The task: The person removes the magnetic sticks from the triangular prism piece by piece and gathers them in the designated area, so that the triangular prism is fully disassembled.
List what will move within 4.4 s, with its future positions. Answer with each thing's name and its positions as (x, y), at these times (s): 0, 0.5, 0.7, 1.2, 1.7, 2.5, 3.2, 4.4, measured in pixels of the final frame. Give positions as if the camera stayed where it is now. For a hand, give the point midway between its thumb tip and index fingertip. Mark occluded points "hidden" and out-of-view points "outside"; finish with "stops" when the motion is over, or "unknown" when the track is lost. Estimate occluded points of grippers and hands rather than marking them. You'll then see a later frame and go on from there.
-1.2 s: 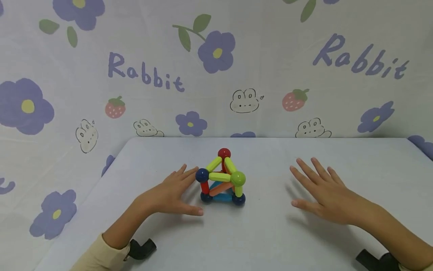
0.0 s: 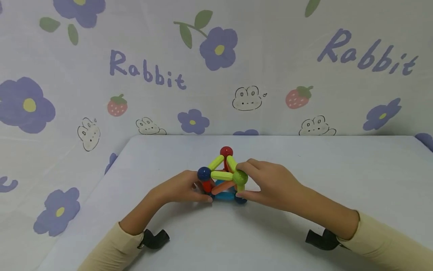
green magnetic ball: (240, 177) (246, 169) (248, 166) (255, 154) (255, 131) (250, 128) (249, 133) (249, 134)
right hand: (240, 179) (237, 174) (243, 164) (248, 156) (253, 133) (248, 129) (248, 133) (244, 169)

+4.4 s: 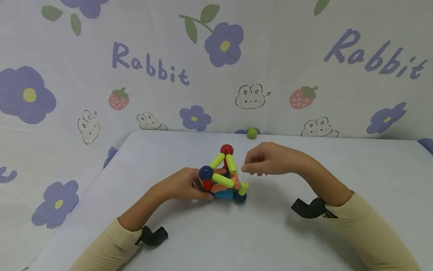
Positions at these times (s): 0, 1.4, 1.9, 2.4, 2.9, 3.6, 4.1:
short lime magnetic stick: (244, 188) (260, 193) (271, 171) (277, 158) (274, 153) (274, 152) hidden
right hand: (246, 168) (260, 188) (272, 168) (276, 156) (274, 151) (274, 150) (256, 149)

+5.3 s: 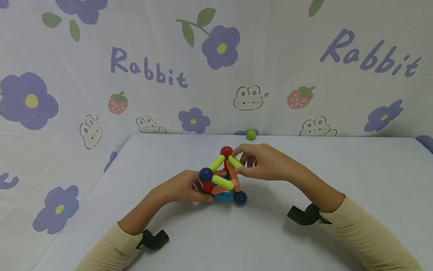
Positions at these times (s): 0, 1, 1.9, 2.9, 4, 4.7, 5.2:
short lime magnetic stick: (235, 163) (248, 165) (272, 160) (273, 158) hidden (272, 156) (272, 156)
right hand: (238, 163) (250, 163) (274, 158) (276, 155) (260, 153) (223, 184) (231, 174)

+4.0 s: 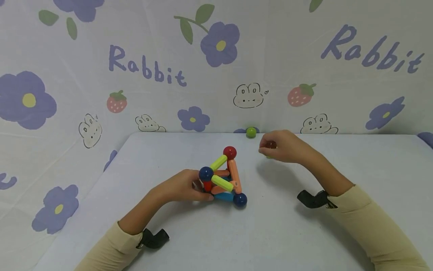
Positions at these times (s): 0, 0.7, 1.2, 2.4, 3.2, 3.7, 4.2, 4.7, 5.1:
short lime magnetic stick: (222, 182) (222, 182) (226, 176) (248, 161) (273, 163) (275, 162) stops
right hand: (260, 151) (223, 183) (231, 173) (251, 164) (275, 162) (276, 161) (276, 159) (277, 158) (265, 159)

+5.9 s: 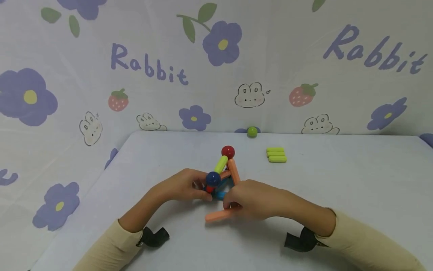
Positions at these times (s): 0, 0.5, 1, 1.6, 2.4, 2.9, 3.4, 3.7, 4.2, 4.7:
long orange magnetic stick: (222, 215) (247, 198) (280, 190) (309, 172) (312, 154) (309, 152) stops
magnetic stick and ball prism: (225, 181) (226, 181) (227, 181) (226, 181) (226, 181) (226, 181) (226, 181) (226, 181) (218, 191) (215, 188)
right hand: (233, 206) (254, 194) (284, 186) (311, 169) (313, 153) (310, 152) (280, 152) (237, 166) (213, 180) (213, 179)

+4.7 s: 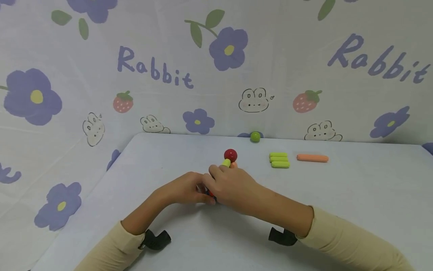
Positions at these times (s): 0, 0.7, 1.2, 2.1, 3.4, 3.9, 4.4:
dark blue magnetic ball: hidden (232, 153) (249, 127) (267, 133) hidden (264, 139) (264, 139)
short lime magnetic stick: (226, 163) (226, 163) (226, 163) (226, 163) (226, 163) (220, 175) (219, 172)
magnetic stick and ball prism: (218, 192) (228, 187) (228, 185) (228, 185) (228, 185) (228, 187) (228, 188)
right hand: (217, 183) (228, 154) (246, 131) (263, 135) (256, 134) (225, 171) (223, 170)

